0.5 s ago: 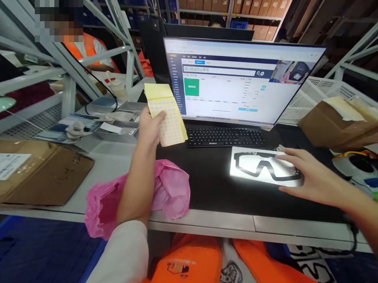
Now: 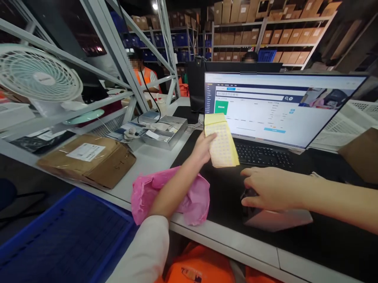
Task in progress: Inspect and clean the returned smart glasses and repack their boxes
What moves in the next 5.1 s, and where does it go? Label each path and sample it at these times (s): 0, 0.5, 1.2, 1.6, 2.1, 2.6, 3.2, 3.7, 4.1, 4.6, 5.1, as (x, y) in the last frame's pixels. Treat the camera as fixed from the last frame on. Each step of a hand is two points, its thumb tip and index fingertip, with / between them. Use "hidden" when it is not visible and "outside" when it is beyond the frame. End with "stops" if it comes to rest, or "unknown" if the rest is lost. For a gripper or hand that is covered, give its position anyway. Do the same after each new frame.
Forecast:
yellow sticker sheets: (221, 141) (224, 141) (223, 153) (223, 153) (223, 157) (222, 156) (222, 141) (223, 141) (241, 147) (228, 149) (228, 145)
silver smart glasses box: (276, 211) (273, 204) (273, 204) (273, 204) (273, 204) (273, 204) (274, 200) (276, 202) (276, 207) stops
left hand: (219, 134)/(215, 130) (228, 140)/(230, 133) (232, 147)/(237, 139) (231, 148)/(233, 140) (230, 148)/(233, 142) (228, 146)/(232, 142) (221, 139)/(223, 132) (222, 138)/(222, 129) (235, 151)/(235, 141) (226, 140)/(227, 131) (227, 142)/(230, 133)
right hand: (244, 199)/(253, 192) (231, 131)/(229, 121) (231, 139)/(234, 139) (231, 139)/(234, 142) (229, 138)/(231, 142) (234, 137)/(232, 138) (300, 204)/(299, 211) (303, 227)/(295, 205) (272, 141)/(279, 116) (230, 137)/(236, 136) (230, 133)/(232, 127)

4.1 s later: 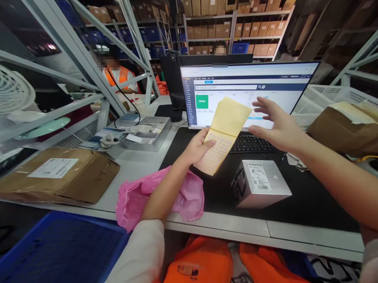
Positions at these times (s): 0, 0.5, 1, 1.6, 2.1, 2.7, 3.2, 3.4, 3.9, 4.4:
yellow sticker sheets: (221, 136) (212, 139) (212, 136) (211, 130) (218, 127) (183, 127) (178, 143) (174, 145) stops
left hand: (218, 141)/(217, 132) (208, 132)/(209, 123) (209, 134)/(212, 125) (217, 141)/(215, 130) (219, 142)/(218, 133) (186, 128)/(183, 123) (180, 138)/(179, 137) (178, 139)/(176, 137) (173, 138)/(170, 139) (169, 97)/(172, 93)
right hand: (249, 127)/(252, 103) (212, 129)/(217, 127) (210, 124)/(212, 119) (211, 115)/(211, 107) (218, 104)/(219, 97) (260, 129)/(256, 125) (274, 173)/(273, 175) unknown

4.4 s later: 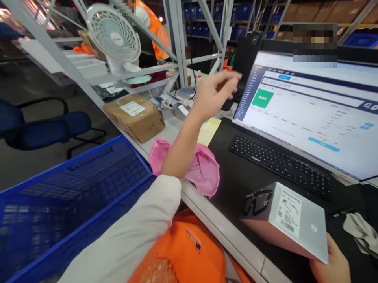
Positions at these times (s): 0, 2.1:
pink plastic bag: (185, 166) outside
left hand: (231, 80)/(237, 77) outside/(269, 272)
right hand: (306, 241)/(308, 231) outside

